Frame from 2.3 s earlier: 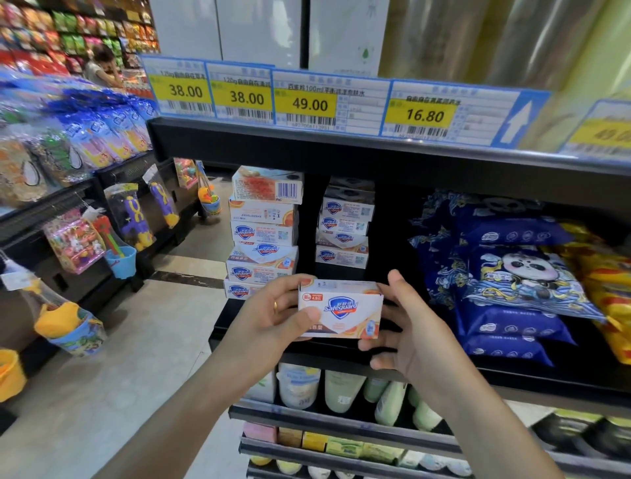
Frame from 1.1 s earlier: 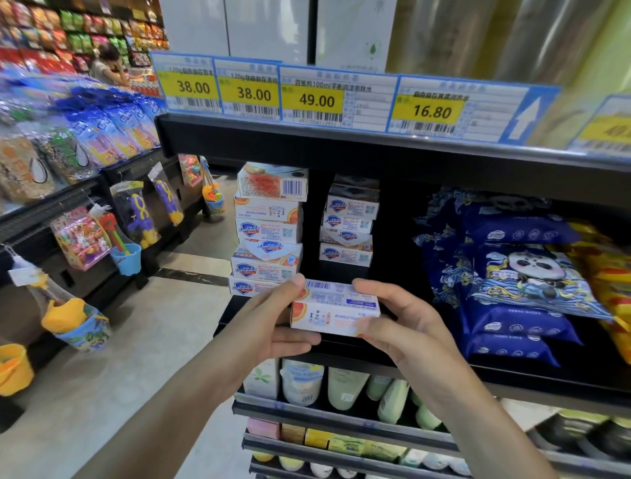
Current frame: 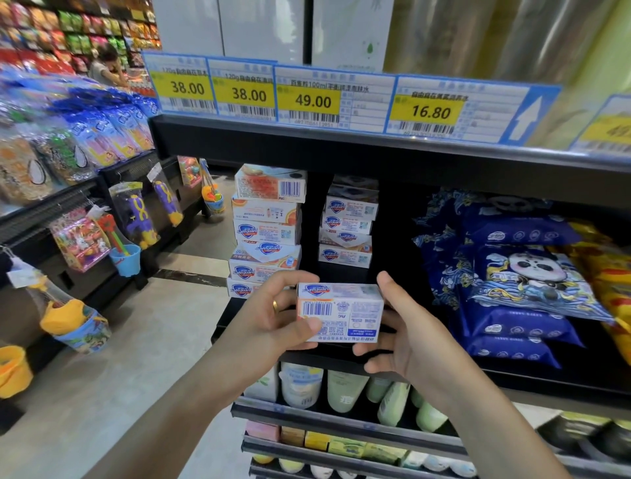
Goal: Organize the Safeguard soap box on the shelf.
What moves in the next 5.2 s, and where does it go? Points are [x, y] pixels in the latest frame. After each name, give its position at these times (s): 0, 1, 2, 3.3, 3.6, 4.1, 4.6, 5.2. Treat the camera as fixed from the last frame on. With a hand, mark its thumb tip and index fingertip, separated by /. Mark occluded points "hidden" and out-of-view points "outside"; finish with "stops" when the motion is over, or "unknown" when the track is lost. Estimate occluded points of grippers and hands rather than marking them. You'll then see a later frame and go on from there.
white Safeguard soap box: [340, 312] [328, 297] [259, 247] stops
white Safeguard soap box: [344, 252] [344, 252] [344, 252] [345, 280] [338, 312] [342, 309] stops
left hand: [316, 324]/[315, 284] [280, 321]/[284, 288] [277, 324]/[278, 308] [289, 301]/[296, 306] [315, 289]/[315, 287] [316, 307]/[310, 279] [319, 319]/[318, 281] [313, 303]/[312, 280]
right hand: [377, 274]/[346, 295] [351, 316]/[350, 281] [266, 259]/[302, 223] [354, 303]/[365, 276] [349, 343]/[357, 306] [383, 303]/[385, 279] [370, 292]/[349, 299] [368, 328]/[362, 292]

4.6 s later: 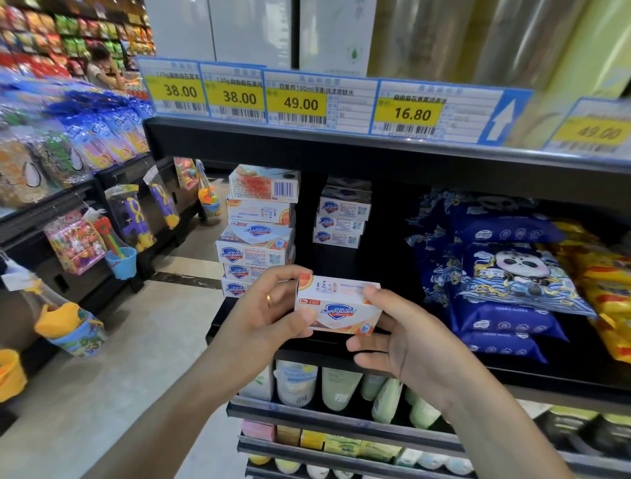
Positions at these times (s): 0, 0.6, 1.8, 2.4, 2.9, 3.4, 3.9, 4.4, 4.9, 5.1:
white Safeguard soap box: [338, 305] [336, 306] [330, 309] [335, 308] [328, 306] [317, 249] [266, 225] [255, 225] stops
left hand: [311, 315]/[311, 279] [305, 300]/[305, 278] [309, 306]/[306, 281] [312, 323]/[313, 281] [301, 328]/[297, 276] [267, 319]/[275, 300] [273, 318]/[279, 302] [284, 319]/[290, 304] stops
right hand: [361, 288]/[341, 296] [359, 324]/[353, 289] [373, 299]/[360, 282] [362, 284]/[339, 297] [356, 312]/[347, 289] [337, 275]/[342, 236] [285, 237]/[305, 218] [281, 227]/[293, 221] [336, 217]/[357, 189] [339, 214]/[354, 190]

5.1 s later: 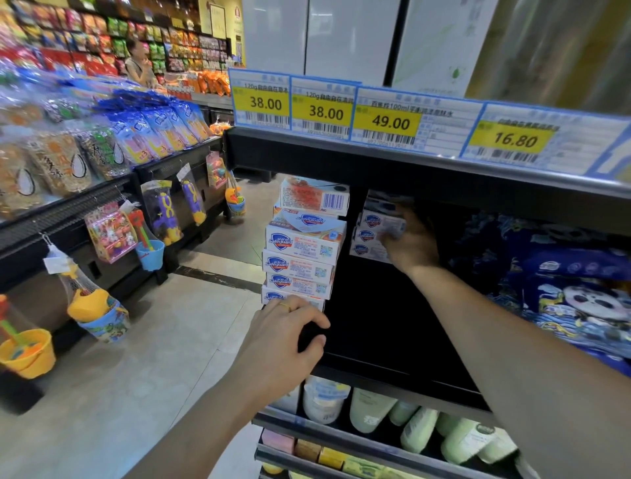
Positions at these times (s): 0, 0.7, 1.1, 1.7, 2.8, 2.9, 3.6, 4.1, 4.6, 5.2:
white Safeguard soap box: [383, 222] [402, 248] [400, 314] [385, 328] [383, 316] [382, 317] [379, 324] [373, 326] [375, 325] [384, 327]
left hand: [323, 335]/[329, 321] [322, 335]/[329, 322] [330, 321]/[340, 326] [363, 323]/[359, 308] [359, 323]/[356, 285] [355, 329]/[355, 288] [354, 284]/[359, 301] [369, 320]/[362, 312] [361, 329]/[355, 293] [365, 349]/[368, 308]
right hand: [381, 229]/[398, 205] [397, 256]/[418, 243] [397, 338]/[418, 307] [388, 360]/[423, 299] [417, 310]/[396, 310] [411, 315]/[399, 310] [408, 354]/[406, 314] [403, 366]/[404, 300] [437, 311]/[407, 306] [419, 313]/[393, 317]

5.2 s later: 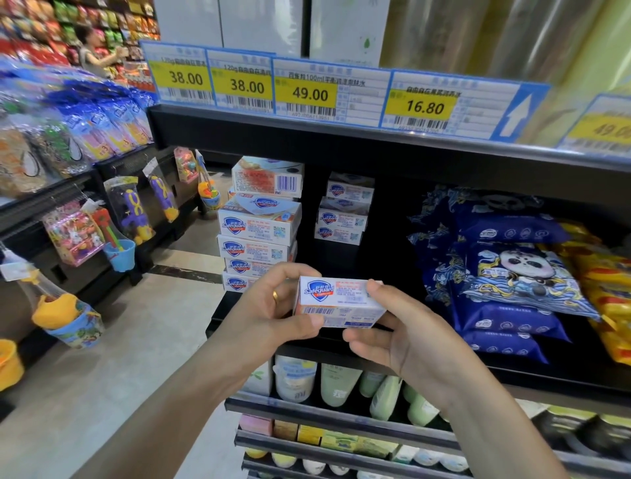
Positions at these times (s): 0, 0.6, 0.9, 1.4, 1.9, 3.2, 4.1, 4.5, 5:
white Safeguard soap box: [341, 302] [341, 282] [329, 221] [281, 197] [260, 196] stops
white Safeguard soap box: [342, 217] [342, 217] [342, 217] [342, 217] [342, 217] [340, 222] [346, 267] [337, 309] [333, 308]
left hand: [320, 323]/[321, 283] [286, 315]/[287, 276] [267, 315]/[276, 294] [269, 312]/[274, 297] [269, 312]/[275, 300] [284, 313]/[290, 299] [284, 280]/[295, 286] [318, 296]/[317, 288] [312, 303]/[308, 278]
right hand: [365, 283]/[345, 290] [367, 302]/[366, 265] [349, 238]/[360, 206] [299, 207]/[322, 195] [322, 190]/[321, 197] [343, 229]/[352, 217] [353, 292]/[368, 270] [344, 342]/[355, 311] [382, 306]/[393, 276]

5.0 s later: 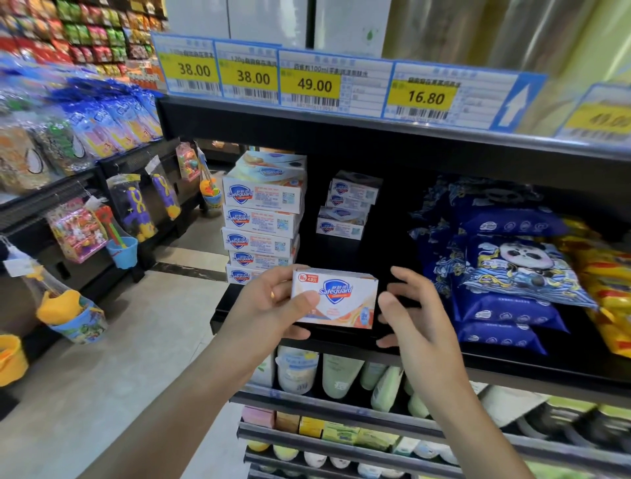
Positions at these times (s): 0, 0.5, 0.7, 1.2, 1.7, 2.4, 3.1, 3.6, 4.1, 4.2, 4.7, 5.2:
white Safeguard soap box: [334, 298] [341, 295] [346, 294] [340, 294] [335, 302] [338, 301] [338, 300] [340, 302] [330, 306] [326, 301] [292, 303] [256, 292]
left hand: [314, 293]/[309, 269] [321, 298]/[316, 264] [327, 305]/[321, 265] [312, 269]/[317, 273] [320, 292]/[324, 288] [319, 310]/[314, 274] [318, 321]/[312, 257] [310, 283]/[302, 258] [311, 296]/[309, 282] [307, 293]/[303, 275] [233, 298]/[236, 287] [226, 318]/[233, 310]
right hand: [382, 295]/[393, 266] [375, 276]/[352, 284] [374, 283]/[357, 287] [366, 309]/[366, 277] [359, 338]/[357, 283] [384, 268]/[357, 279] [364, 298]/[351, 288] [366, 318]/[365, 290] [350, 346]/[353, 301] [344, 342]/[346, 302] [310, 328]/[309, 301] [266, 317]/[272, 290]

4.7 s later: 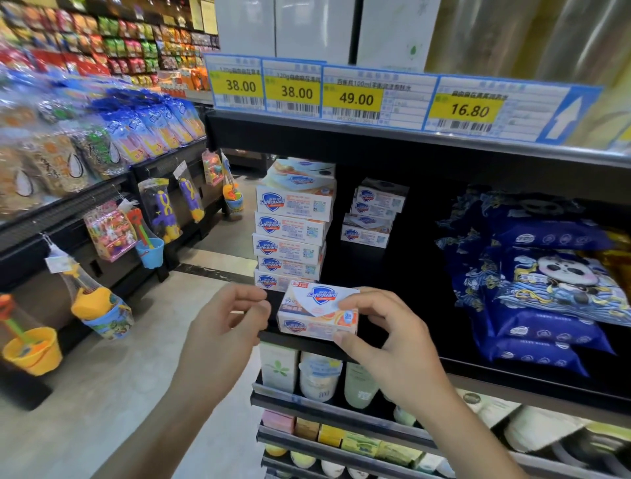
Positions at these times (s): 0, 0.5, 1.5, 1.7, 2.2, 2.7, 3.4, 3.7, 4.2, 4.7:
white Safeguard soap box: [318, 310] [283, 298] [259, 293] stops
white Safeguard soap box: [381, 196] [381, 196] [380, 195] [378, 195] [374, 194] [390, 274] [374, 314] [369, 315] [371, 317] [374, 317]
left hand: [262, 303]/[266, 293] [256, 323]/[264, 315] [317, 327]/[327, 313] [319, 327]/[330, 314] [322, 315]/[332, 305] [324, 278]/[330, 283] [355, 302]/[349, 284] [349, 309]/[341, 278] [354, 322]/[350, 282] [351, 305]/[334, 268]
right hand: [338, 337]/[338, 309] [293, 323]/[300, 297] [387, 202]/[399, 199] [382, 197]/[393, 200] [372, 199]/[392, 194] [391, 296]/[415, 265] [382, 351]/[412, 287] [426, 315]/[418, 289] [405, 308]/[378, 311] [396, 324]/[392, 305]

